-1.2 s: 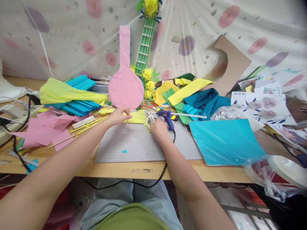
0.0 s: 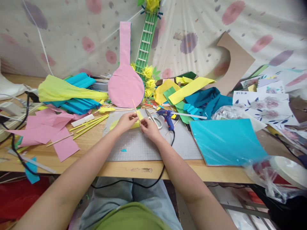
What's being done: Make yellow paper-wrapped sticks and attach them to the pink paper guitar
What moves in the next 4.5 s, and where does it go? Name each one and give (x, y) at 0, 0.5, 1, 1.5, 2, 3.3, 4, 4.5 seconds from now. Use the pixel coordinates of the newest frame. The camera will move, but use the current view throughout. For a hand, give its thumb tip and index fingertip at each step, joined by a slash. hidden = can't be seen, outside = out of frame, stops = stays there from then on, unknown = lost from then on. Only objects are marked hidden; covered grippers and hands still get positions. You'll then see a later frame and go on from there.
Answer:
thin wooden stick: (137, 112) (125, 112) (120, 109) (129, 117) (130, 117) (134, 122) stops
blue hot glue gun: (166, 116) (167, 116) (176, 108) (152, 121) (149, 124) (152, 121) (155, 119) (157, 117)
left hand: (140, 118)/(138, 118) (128, 115)/(127, 114) (121, 111)/(123, 109) (130, 118)/(131, 117) (131, 119)/(132, 118) (134, 123)/(136, 122) (134, 125)/(136, 124) (134, 126)/(136, 125)
right hand: (140, 125)/(139, 124) (168, 122)/(173, 122) (171, 113)/(171, 113) (151, 127)/(153, 131) (148, 130)/(152, 133) (150, 127)/(155, 131) (153, 123)/(158, 128) (154, 122)/(159, 126)

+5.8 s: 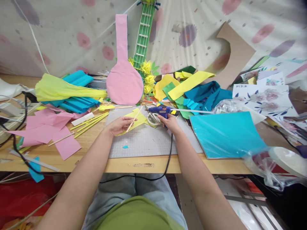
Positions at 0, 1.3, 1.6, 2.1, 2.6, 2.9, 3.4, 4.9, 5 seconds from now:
thin wooden stick: (134, 119) (124, 109) (124, 110) (146, 99) (143, 105) (141, 103) (135, 104) (136, 99) (136, 99)
yellow crepe paper piece: (134, 119) (134, 119) (134, 119) (129, 120) (134, 122) (132, 119) (126, 117) (125, 121) (128, 122)
blue hot glue gun: (161, 111) (170, 113) stops
left hand: (133, 121)/(136, 120) (128, 113)/(127, 111) (128, 114)/(128, 111) (126, 120)/(125, 118) (130, 131)/(129, 123) (130, 130)/(128, 120) (121, 131)/(123, 117) (136, 120)/(138, 114) (130, 116)/(133, 113)
right hand: (158, 115)/(161, 119) (130, 117)/(130, 120) (131, 115)/(131, 118) (147, 106)/(146, 108) (146, 112)/(146, 114) (144, 112)/(144, 114) (139, 111)/(139, 114) (136, 106)/(137, 108) (136, 107)/(137, 109)

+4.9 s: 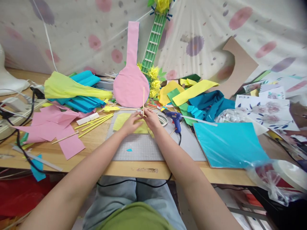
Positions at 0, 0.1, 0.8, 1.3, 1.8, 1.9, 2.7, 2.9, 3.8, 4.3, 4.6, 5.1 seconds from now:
thin wooden stick: (143, 102) (143, 103) (129, 132) (128, 131) (128, 132) (128, 132) (132, 131) (132, 131) hidden hidden hidden hidden
left hand: (142, 123)/(143, 118) (136, 119)/(138, 116) (122, 134)/(122, 120) (119, 132)/(122, 121) (123, 130)/(122, 130) (123, 130)/(121, 130) (123, 130)/(120, 131) (123, 130)/(120, 131) (129, 132)/(125, 131) (129, 130)/(125, 130) (129, 129)/(125, 128) (131, 134)/(133, 131)
right hand: (143, 109)/(143, 111) (143, 110)/(143, 113) (139, 129)/(139, 130) (139, 129)/(139, 131) (137, 130)/(138, 132) (137, 130)/(138, 133) (143, 131)/(143, 131) (143, 130)/(143, 131) (140, 131)/(140, 131) (137, 133)/(134, 132) (135, 132)/(133, 132) (135, 130)/(132, 130)

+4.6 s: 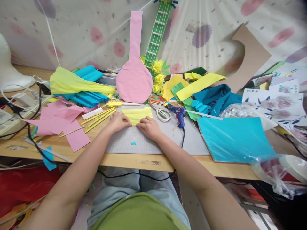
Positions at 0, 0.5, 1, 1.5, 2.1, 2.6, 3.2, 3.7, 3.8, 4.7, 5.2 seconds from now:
yellow crepe paper piece: (135, 116) (135, 115) (134, 116) (134, 115) (134, 115) (137, 114) (138, 110) (143, 117) (144, 117) (143, 116) (141, 115)
left hand: (132, 123)/(129, 123) (135, 128)/(137, 126) (134, 128)/(137, 126) (136, 128)/(137, 122) (136, 127)/(138, 121) (134, 119)/(135, 120) (135, 111)/(136, 112) (140, 114)/(140, 115) (140, 114)/(141, 115) (139, 113)/(138, 113) (135, 111)/(135, 111)
right hand: (138, 126)/(136, 126) (138, 125)/(136, 125) (146, 123)/(141, 119) (149, 124)/(143, 121) (142, 122)/(142, 122) (144, 119)/(143, 119) (139, 116)/(141, 114) (146, 112)/(148, 114) (146, 112)/(149, 114) (148, 110)/(149, 115) (167, 122)/(170, 126)

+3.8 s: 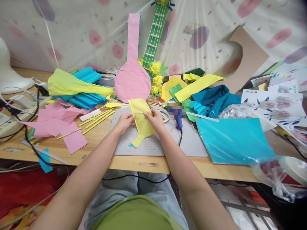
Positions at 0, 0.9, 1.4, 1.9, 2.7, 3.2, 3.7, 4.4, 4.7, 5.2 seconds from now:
yellow crepe paper piece: (141, 118) (141, 117) (139, 116) (138, 115) (132, 110) (128, 108) (127, 107) (126, 107) (125, 106) (121, 105)
blue hot glue gun: (177, 114) (177, 114) (177, 114) (176, 112) (177, 104) (177, 112) (178, 113) (179, 112) (180, 113) (181, 114)
white-handled scissors: (164, 116) (164, 116) (164, 116) (164, 116) (164, 116) (164, 116) (164, 116) (164, 116) (164, 116) (157, 112)
left hand: (138, 115)/(139, 116) (136, 114)/(136, 114) (133, 113)/(133, 112) (132, 112)/(131, 112) (127, 110)/(126, 110) (123, 109)/(122, 109) (122, 108)/(122, 109) (122, 108)/(121, 109) (120, 108)/(119, 109) (118, 109)/(118, 108)
right hand: (144, 113)/(147, 116) (146, 112)/(147, 116) (165, 123)/(168, 127) (172, 117)/(175, 118) (171, 109)/(171, 112) (174, 114)/(178, 115) (175, 116)/(179, 117) (175, 116)/(177, 115) (176, 118)/(184, 116) (158, 116)/(161, 113)

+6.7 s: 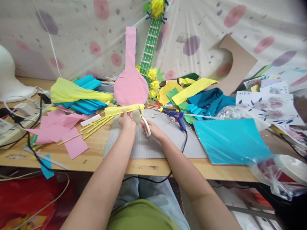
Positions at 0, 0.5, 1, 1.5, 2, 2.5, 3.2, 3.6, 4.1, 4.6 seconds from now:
white-handled scissors: (144, 122) (147, 124) (150, 125) (153, 127) (155, 130) (148, 126) (145, 125) (145, 125) (144, 124) (143, 124)
left hand: (124, 110)/(124, 107) (126, 111)/(127, 109) (125, 110)/(125, 110) (122, 111)/(122, 111) (122, 113)/(121, 114) (121, 113)/(120, 113) (121, 114)/(121, 113) (121, 114)/(121, 113) (122, 114)/(122, 114) (123, 115)/(123, 115)

